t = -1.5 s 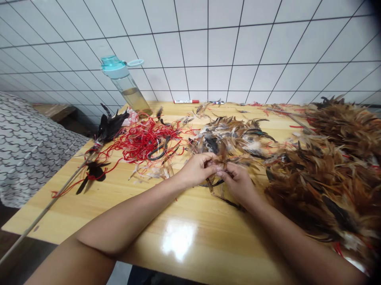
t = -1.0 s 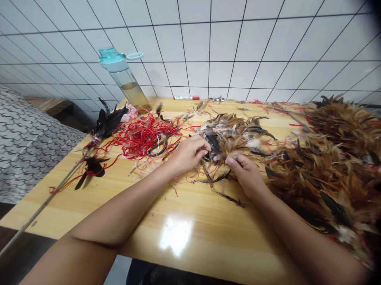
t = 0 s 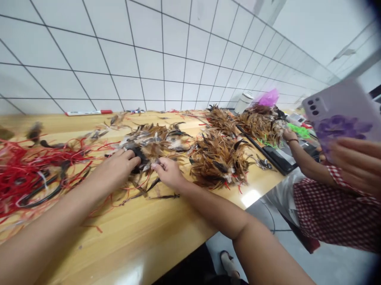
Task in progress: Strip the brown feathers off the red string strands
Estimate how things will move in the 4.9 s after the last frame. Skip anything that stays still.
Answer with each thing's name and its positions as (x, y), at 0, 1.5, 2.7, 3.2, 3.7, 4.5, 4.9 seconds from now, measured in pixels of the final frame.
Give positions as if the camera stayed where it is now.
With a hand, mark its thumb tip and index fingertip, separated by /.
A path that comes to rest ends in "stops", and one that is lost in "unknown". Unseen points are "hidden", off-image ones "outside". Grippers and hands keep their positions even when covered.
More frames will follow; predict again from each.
bunch of brown feathers: (156, 154) (135, 147) (145, 143) (147, 141) (150, 140) (139, 144) (137, 147)
left hand: (132, 166)/(139, 168) (123, 146)/(121, 151) (132, 159)/(136, 155) (123, 153)/(126, 154) (117, 147)/(119, 148) (130, 154)/(120, 160) (129, 153)/(128, 157)
right hand: (152, 165)/(157, 171) (138, 154)/(143, 162) (138, 152)/(141, 156) (141, 149)/(145, 154) (143, 149)/(147, 153) (137, 155)/(142, 160) (134, 158)/(139, 161)

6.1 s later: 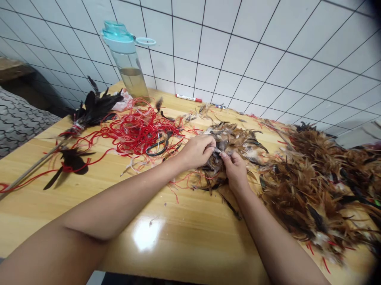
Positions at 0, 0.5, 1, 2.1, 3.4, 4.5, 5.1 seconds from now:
left hand: (211, 148)/(213, 151) (213, 151)/(213, 152) (214, 148)/(213, 150) (211, 144)/(211, 145) (209, 158)/(215, 154) (217, 149)/(216, 152) (219, 154)/(216, 154)
right hand: (222, 153)/(223, 157) (216, 157)/(221, 165) (220, 155)/(219, 158) (222, 153)/(220, 155) (223, 151)/(221, 152) (213, 158)/(214, 161) (216, 156)/(218, 162)

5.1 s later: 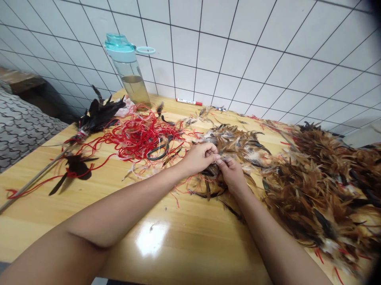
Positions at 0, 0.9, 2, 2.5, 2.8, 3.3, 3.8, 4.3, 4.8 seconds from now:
left hand: (219, 157)/(216, 157) (223, 161)/(218, 161) (212, 161)/(214, 165) (215, 159)/(213, 160) (205, 159)/(203, 157) (196, 161)/(196, 161) (218, 158)/(212, 157) (208, 147)/(207, 146) (181, 167)/(180, 165)

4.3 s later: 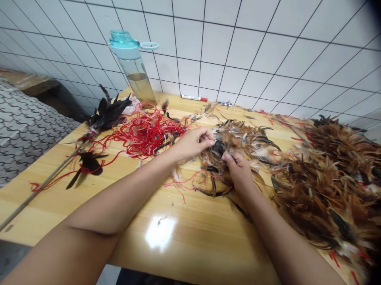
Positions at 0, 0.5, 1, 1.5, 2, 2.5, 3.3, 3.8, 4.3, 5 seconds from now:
left hand: (214, 144)/(212, 143) (187, 164)/(186, 162) (210, 150)/(208, 147) (222, 155)/(217, 153) (208, 146)/(208, 145) (209, 152)/(216, 152) (216, 150)/(215, 154) (219, 154)/(216, 157) (209, 153)/(210, 156) (221, 156)/(219, 159)

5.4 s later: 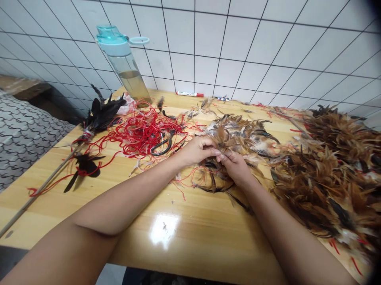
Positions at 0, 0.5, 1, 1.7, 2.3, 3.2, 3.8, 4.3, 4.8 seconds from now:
bunch of brown feathers: (223, 145) (220, 145) (217, 136) (218, 138) (219, 140) (219, 142) stops
left hand: (223, 153)/(220, 159) (222, 158)/(216, 163) (222, 146)/(216, 149) (224, 148)/(218, 152) (225, 154)/(221, 153) (227, 155)/(222, 157) (225, 155)/(220, 159) (226, 155)/(222, 155) (225, 157)/(222, 153)
right hand: (217, 154)/(219, 163) (214, 158)/(214, 165) (216, 155)/(212, 157) (216, 155)/(215, 160) (217, 155)/(214, 156) (215, 157)/(213, 163) (214, 157)/(213, 162) (215, 156)/(212, 160) (212, 156)/(212, 159)

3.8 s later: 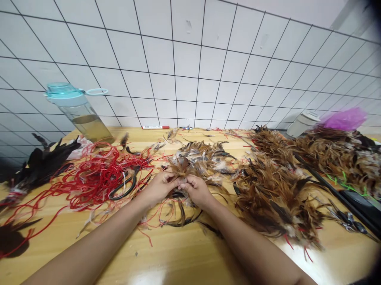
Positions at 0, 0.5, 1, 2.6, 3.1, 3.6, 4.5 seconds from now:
bunch of brown feathers: (180, 171) (180, 170) (178, 170) hidden hidden (192, 169) (195, 160)
short red string piece: (247, 146) (247, 146) (247, 146) (247, 146) (244, 141) (239, 135) (162, 160)
left hand: (187, 182)/(184, 186) (187, 182)/(186, 182) (186, 184)/(185, 180) (256, 142)/(253, 145) (247, 148)/(243, 147) (242, 132)/(241, 130) (155, 159)/(157, 161)

